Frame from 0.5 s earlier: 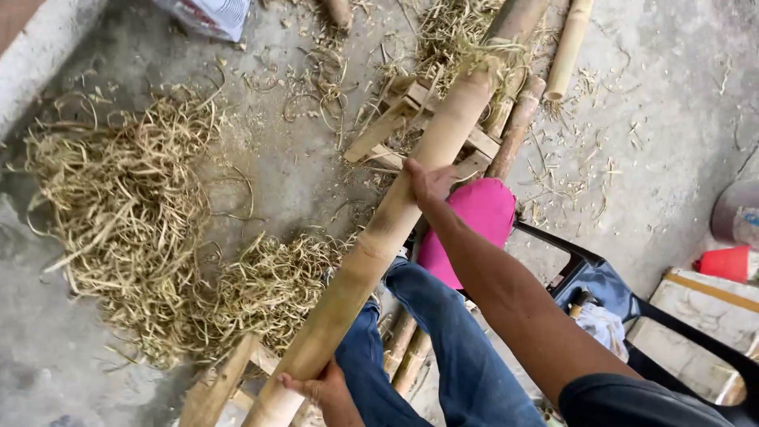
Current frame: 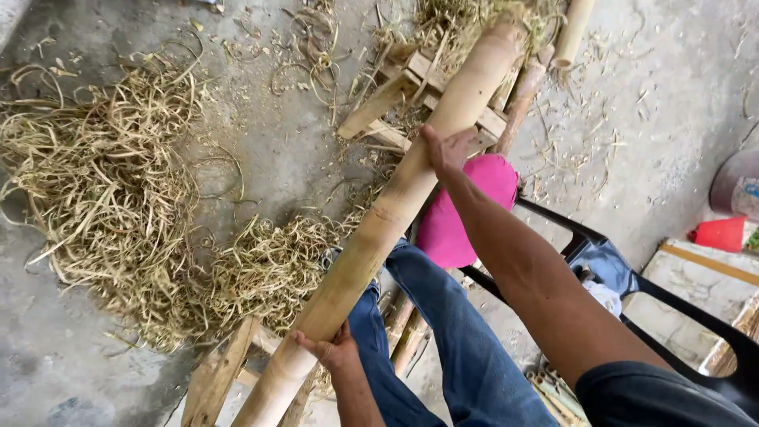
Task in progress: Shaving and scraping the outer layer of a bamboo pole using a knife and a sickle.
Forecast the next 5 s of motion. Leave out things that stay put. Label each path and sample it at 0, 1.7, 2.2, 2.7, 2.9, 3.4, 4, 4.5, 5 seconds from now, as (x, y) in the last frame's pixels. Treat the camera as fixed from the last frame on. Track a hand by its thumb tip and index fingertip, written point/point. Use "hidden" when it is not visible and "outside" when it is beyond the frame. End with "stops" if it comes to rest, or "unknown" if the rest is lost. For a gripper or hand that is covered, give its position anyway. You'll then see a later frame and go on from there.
thick shaved bamboo pole: (394, 208) (413, 161) (413, 160) (414, 160) (418, 161) (433, 142) (424, 151) (446, 117) (446, 117)
pink cushion: (472, 208) (472, 208) (472, 208) (472, 208) (472, 208) (478, 210) (470, 255) (573, 250) (556, 270)
left hand: (293, 333)/(307, 324) (442, 175)/(402, 147) (432, 192)/(395, 161) (427, 199)/(395, 165) (436, 197)/(403, 166) (447, 182)/(416, 147) (444, 183)/(414, 146) (469, 188)/(452, 186) (463, 134)/(469, 154)
right hand: (424, 129)/(479, 131) (466, 38)/(460, 38) unknown

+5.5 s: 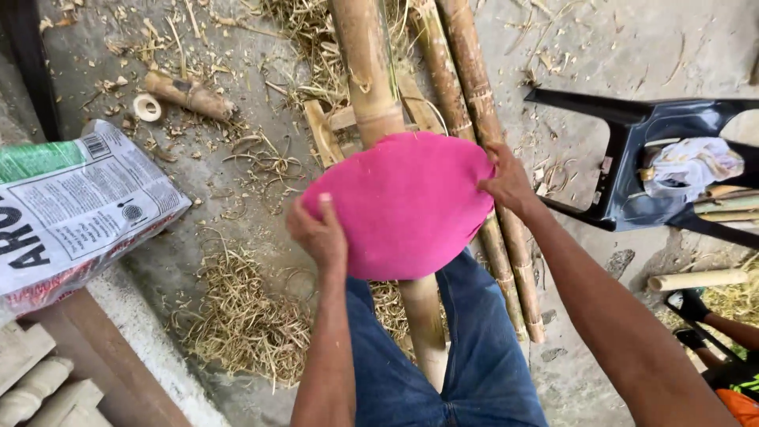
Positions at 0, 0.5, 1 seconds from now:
pink cushion: (401, 204) (420, 223) (441, 212)
left hand: (328, 199)/(309, 197) (437, 199)/(410, 173) (433, 195)/(414, 164)
right hand: (473, 182)/(486, 154) (505, 208)/(515, 202) (623, 217)/(648, 207)

